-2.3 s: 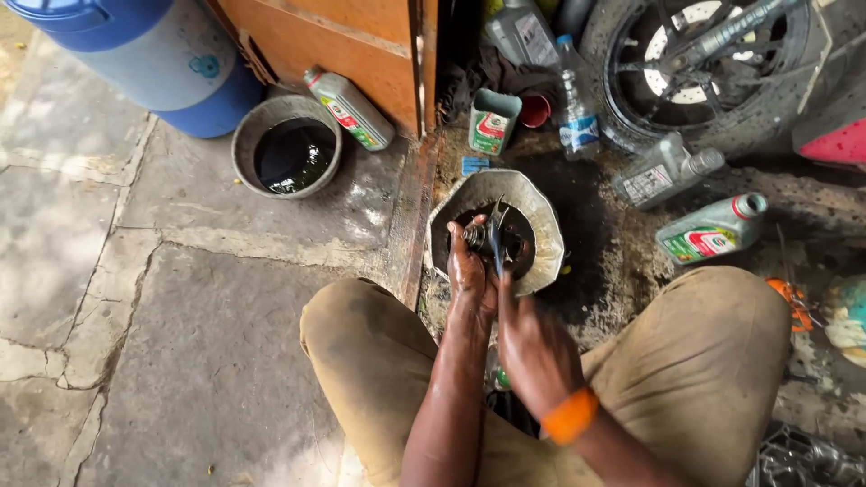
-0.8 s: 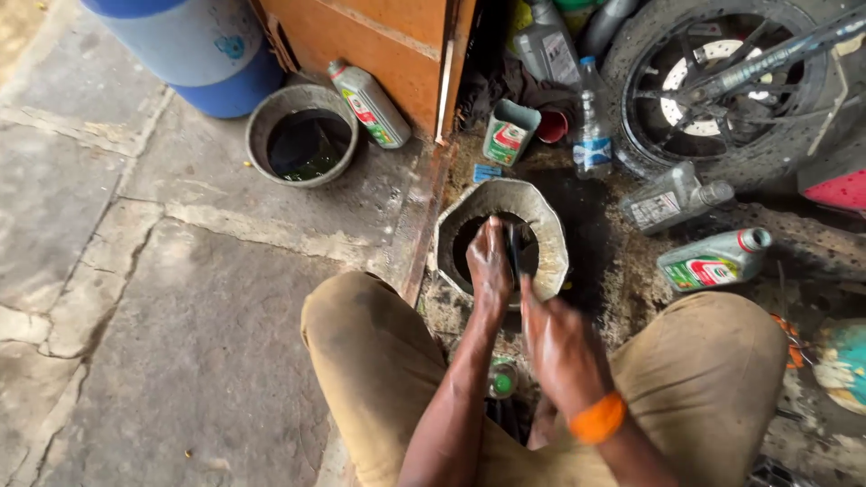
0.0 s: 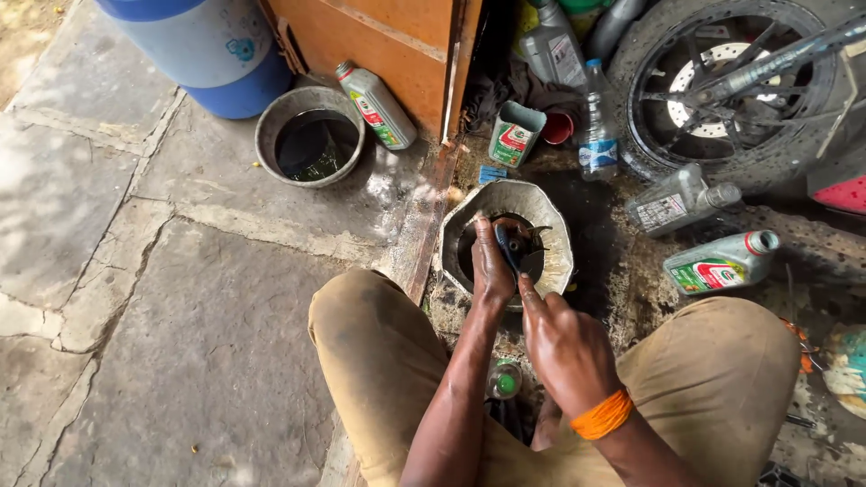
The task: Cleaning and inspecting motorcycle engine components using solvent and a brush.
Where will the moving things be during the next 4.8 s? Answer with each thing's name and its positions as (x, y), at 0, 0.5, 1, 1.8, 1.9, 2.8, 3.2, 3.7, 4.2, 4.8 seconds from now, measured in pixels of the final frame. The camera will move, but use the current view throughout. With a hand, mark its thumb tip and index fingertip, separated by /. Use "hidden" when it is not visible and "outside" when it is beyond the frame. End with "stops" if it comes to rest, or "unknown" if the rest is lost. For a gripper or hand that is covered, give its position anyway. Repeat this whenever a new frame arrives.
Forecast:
metal gear shift drum with forks: (506, 243) (510, 243) (500, 242) (510, 245) (514, 240) (514, 247) (508, 255) (496, 234) (478, 233) (482, 234)
blue toothbrush: (511, 260) (516, 273) (528, 274) (545, 200) (542, 202) (537, 254) (528, 277) (519, 271) (504, 268) (512, 262)
left hand: (473, 222)/(523, 234) (474, 226)/(519, 237) (485, 226)/(495, 224) (501, 219)/(505, 217) (502, 217)/(507, 215) (514, 224)/(530, 225) (503, 227)/(524, 230) (489, 211)/(493, 215) (476, 217)/(462, 220) (488, 221)/(470, 220)
right hand: (532, 324)/(529, 280) (537, 332)/(531, 290) (542, 317)/(542, 288) (550, 241)/(556, 216) (541, 235)/(544, 218) (553, 300)/(547, 270) (541, 310)/(537, 283) (534, 307)/(534, 277) (512, 315)/(513, 279) (522, 321)/(519, 282)

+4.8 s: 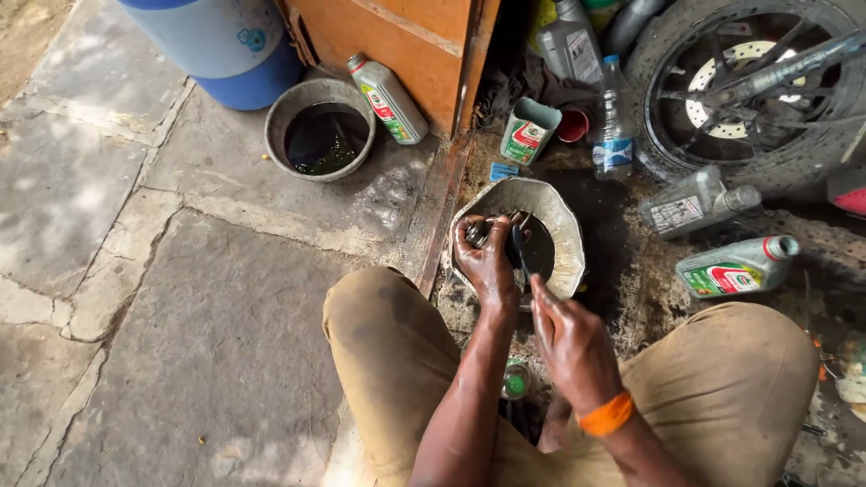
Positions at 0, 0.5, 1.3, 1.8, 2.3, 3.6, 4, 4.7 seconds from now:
metal gear shift drum with forks: (492, 233) (498, 234) (516, 241) (523, 238) (527, 239) stops
blue toothbrush: (524, 262) (559, 265) (571, 270) (553, 282) (564, 273) (551, 265) (558, 280) (554, 268)
left hand: (498, 219)/(479, 219) (490, 208)/(479, 209) (480, 212)/(504, 218) (494, 216)/(505, 225) (495, 215)/(506, 220) (504, 220)/(529, 223) (509, 220)/(527, 229) (509, 221)/(525, 233)
right hand: (533, 322)/(531, 283) (567, 306)/(571, 278) (544, 257)/(536, 232) (546, 267)/(540, 249) (542, 272)/(535, 256) (537, 262)/(534, 242) (532, 278)/(529, 254) (545, 257)/(544, 236)

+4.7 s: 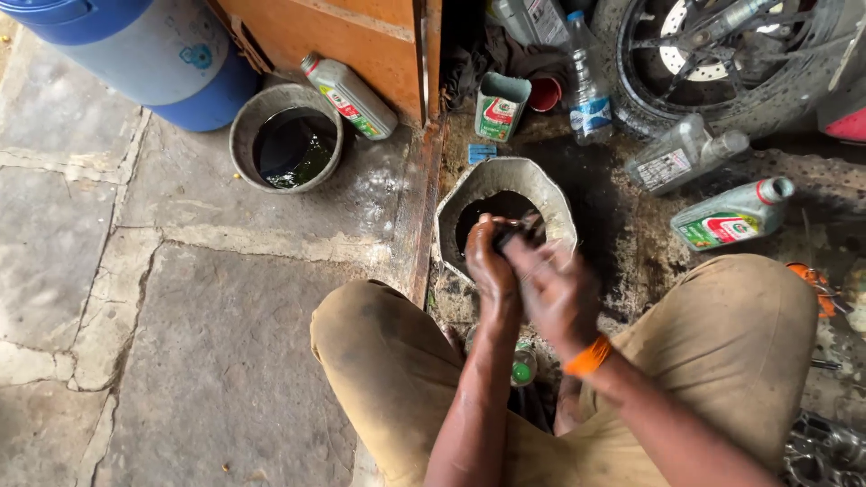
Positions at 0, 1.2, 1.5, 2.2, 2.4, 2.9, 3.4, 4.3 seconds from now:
metal gear shift drum with forks: (511, 235) (511, 237) (508, 239) (515, 258) (522, 257) (522, 259) (520, 252) (505, 254)
blue toothbrush: (536, 262) (548, 273) (560, 275) (562, 271) (552, 273) (543, 276) (543, 266) (551, 258)
left hand: (485, 218)/(504, 228) (488, 216)/(504, 221) (475, 213)/(495, 216) (490, 207)/(513, 222) (500, 207)/(517, 225) (510, 209)/(523, 222) (507, 212)/(517, 217) (489, 202)/(512, 222)
right hand: (526, 252)/(521, 231) (526, 259)/(523, 249) (533, 262)/(531, 242) (547, 266)/(530, 247) (546, 270)/(521, 251) (539, 273)/(515, 261) (543, 273)/(516, 257) (550, 261)/(532, 243)

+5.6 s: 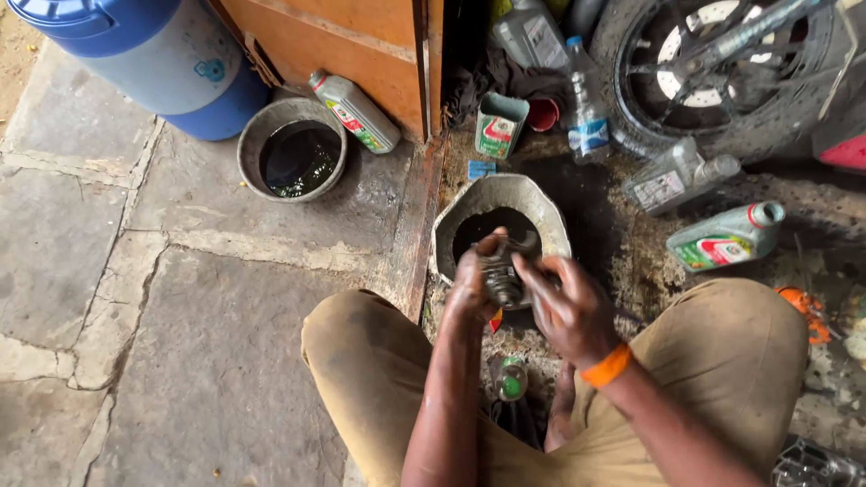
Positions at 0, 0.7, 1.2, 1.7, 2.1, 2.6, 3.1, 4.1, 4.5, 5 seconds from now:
metal gear shift drum with forks: (502, 273) (498, 281) (495, 289) (498, 299) (498, 298) (501, 281) (500, 289) (502, 256) (493, 261) (480, 254)
blue toothbrush: (552, 279) (545, 296) (544, 302) (540, 312) (545, 304) (534, 280) (548, 281) (570, 265) (556, 289) (538, 287)
left hand: (494, 232)/(509, 239) (498, 219)/(516, 251) (486, 218)/(510, 259) (512, 246)/(524, 285) (490, 235)/(517, 281) (465, 222)/(509, 255) (488, 224)/(509, 253) (522, 244)/(526, 243) (509, 249)/(502, 247) (494, 247)/(470, 248)
right hand: (536, 286)/(517, 262) (529, 302)/(528, 291) (535, 301)/(535, 293) (533, 323)/(539, 316) (524, 311)/(527, 304) (529, 286)/(522, 267) (532, 277)/(540, 259) (567, 265)/(566, 239) (531, 277)/(529, 253) (530, 292)/(517, 257)

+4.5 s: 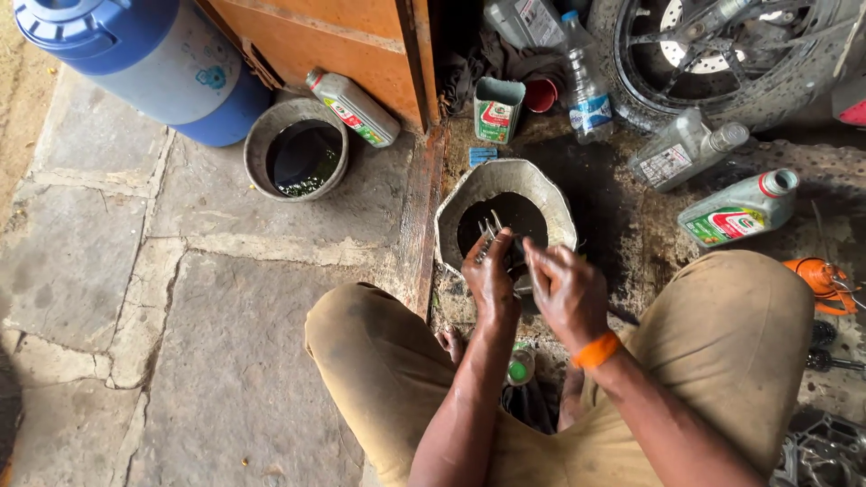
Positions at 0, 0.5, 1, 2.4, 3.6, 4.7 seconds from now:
metal gear shift drum with forks: (492, 246) (479, 240) (483, 241) (514, 233) (525, 241) (521, 223)
left hand: (508, 233)/(502, 231) (493, 232)/(470, 234) (493, 230)/(471, 228) (523, 231)/(526, 222) (517, 229)/(518, 215) (543, 239)/(518, 197)
right hand: (530, 260)/(526, 236) (529, 276)/(514, 241) (532, 279)/(518, 245) (557, 228)/(551, 220) (558, 217)/(534, 230) (552, 235)/(557, 209)

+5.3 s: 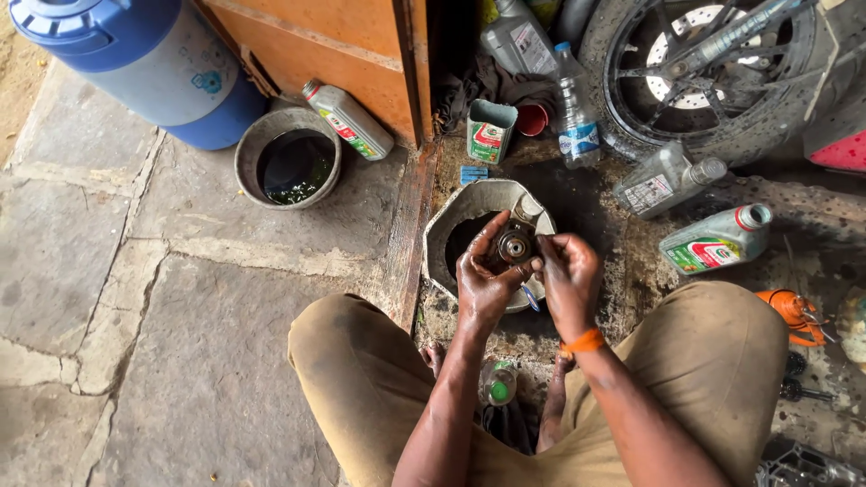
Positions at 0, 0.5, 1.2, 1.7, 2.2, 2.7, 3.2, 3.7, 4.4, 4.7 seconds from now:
metal gear shift drum with forks: (516, 245) (528, 254) (506, 244) (508, 252) (523, 261) (532, 268) (529, 262) (517, 261) (496, 241) (463, 252)
left hand: (537, 264)/(505, 215) (551, 281)/(523, 222) (523, 267)/(501, 212) (528, 277)/(515, 221) (543, 286)/(530, 232) (546, 291)/(537, 241) (544, 288)/(532, 238) (530, 287)/(519, 228) (509, 264)/(494, 219) (450, 234)/(468, 220)
right hand: (540, 243)/(541, 244) (551, 249)/(554, 242) (535, 238)/(530, 263) (545, 252)/(543, 255) (552, 239)/(553, 235) (553, 233)/(548, 241) (560, 230)/(551, 230) (533, 234)/(542, 223) (537, 254)/(539, 217) (481, 334)/(502, 339)

